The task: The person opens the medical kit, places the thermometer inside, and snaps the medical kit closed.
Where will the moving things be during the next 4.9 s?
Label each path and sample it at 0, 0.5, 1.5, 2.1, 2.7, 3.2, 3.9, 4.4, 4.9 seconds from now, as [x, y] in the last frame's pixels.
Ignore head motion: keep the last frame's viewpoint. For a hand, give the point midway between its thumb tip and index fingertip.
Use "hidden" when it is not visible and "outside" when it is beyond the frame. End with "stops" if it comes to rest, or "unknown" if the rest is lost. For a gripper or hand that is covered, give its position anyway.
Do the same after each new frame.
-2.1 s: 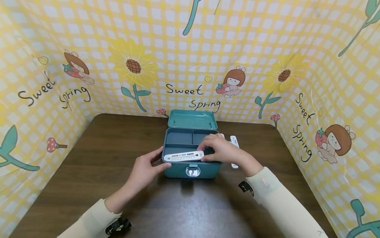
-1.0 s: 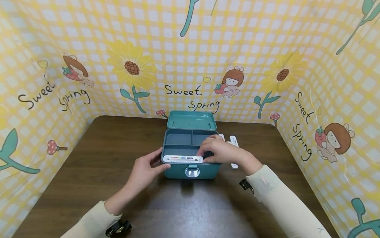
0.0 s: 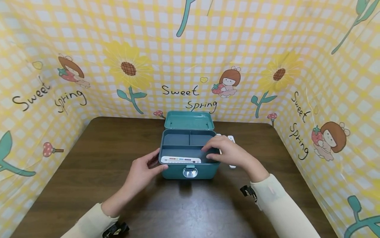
white thermometer case: [232, 140] [232, 140] [232, 140] [232, 140] [232, 140] [232, 140] [236, 148] [238, 148] [241, 146]
right hand: [198, 154] [213, 146] [229, 146] [231, 148] [232, 151] [231, 154] [229, 156] [232, 156] [236, 152]

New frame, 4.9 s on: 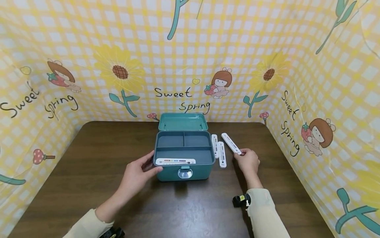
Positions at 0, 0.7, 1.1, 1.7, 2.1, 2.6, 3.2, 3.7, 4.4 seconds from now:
white thermometer case: [232, 144] [233, 135] [234, 134] [234, 134] [230, 136] [224, 137] [217, 139] [211, 144] [203, 151]
right hand: [231, 152] [232, 145] [235, 144] [237, 143] [235, 144] [231, 143] [225, 143] [219, 145] [211, 148]

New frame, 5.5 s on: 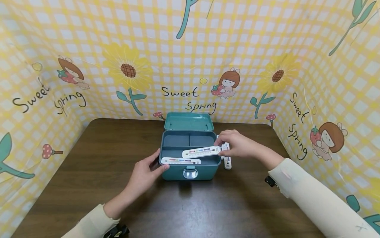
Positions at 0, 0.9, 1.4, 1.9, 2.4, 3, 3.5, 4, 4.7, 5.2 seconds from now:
white thermometer case: [202, 152] [190, 153] [185, 153] [181, 153] stops
right hand: [210, 150] [198, 152] [194, 152] [190, 152] [190, 153] [190, 155] [191, 155] [191, 155] [192, 151] [202, 144]

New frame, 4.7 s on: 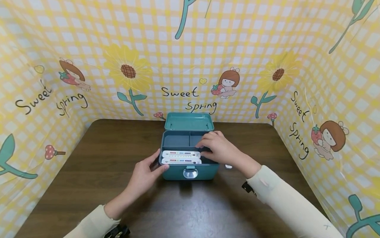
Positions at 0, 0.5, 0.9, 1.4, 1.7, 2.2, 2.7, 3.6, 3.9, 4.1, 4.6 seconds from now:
white thermometer case: [229, 167] [229, 167] [229, 167] [229, 167] [229, 167] [229, 167] [229, 167] [229, 167] [233, 157] [234, 157] [236, 155]
right hand: [192, 150] [202, 144] [211, 140] [219, 141] [221, 142] [223, 145] [223, 152] [222, 161] [221, 164] [221, 164] [225, 163]

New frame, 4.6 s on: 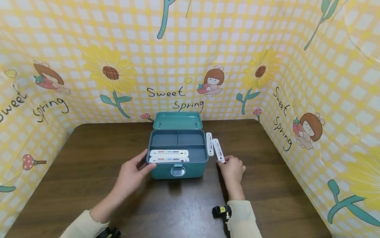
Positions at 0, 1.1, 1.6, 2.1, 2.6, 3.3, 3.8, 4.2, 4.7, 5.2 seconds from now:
white thermometer case: [218, 151] [225, 140] [229, 139] [227, 137] [216, 136] [199, 143] [193, 148] [188, 148] [182, 150] [176, 151]
right hand: [214, 160] [225, 150] [232, 148] [232, 143] [223, 140] [206, 145] [201, 148] [196, 149] [190, 149] [185, 150]

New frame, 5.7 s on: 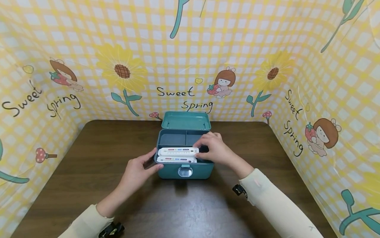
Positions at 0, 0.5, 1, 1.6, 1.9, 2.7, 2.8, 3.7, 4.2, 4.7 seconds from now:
right hand: [188, 152] [185, 152] [183, 151] [181, 151] [181, 152] [195, 146] [197, 145] [217, 142] [214, 146] [213, 149]

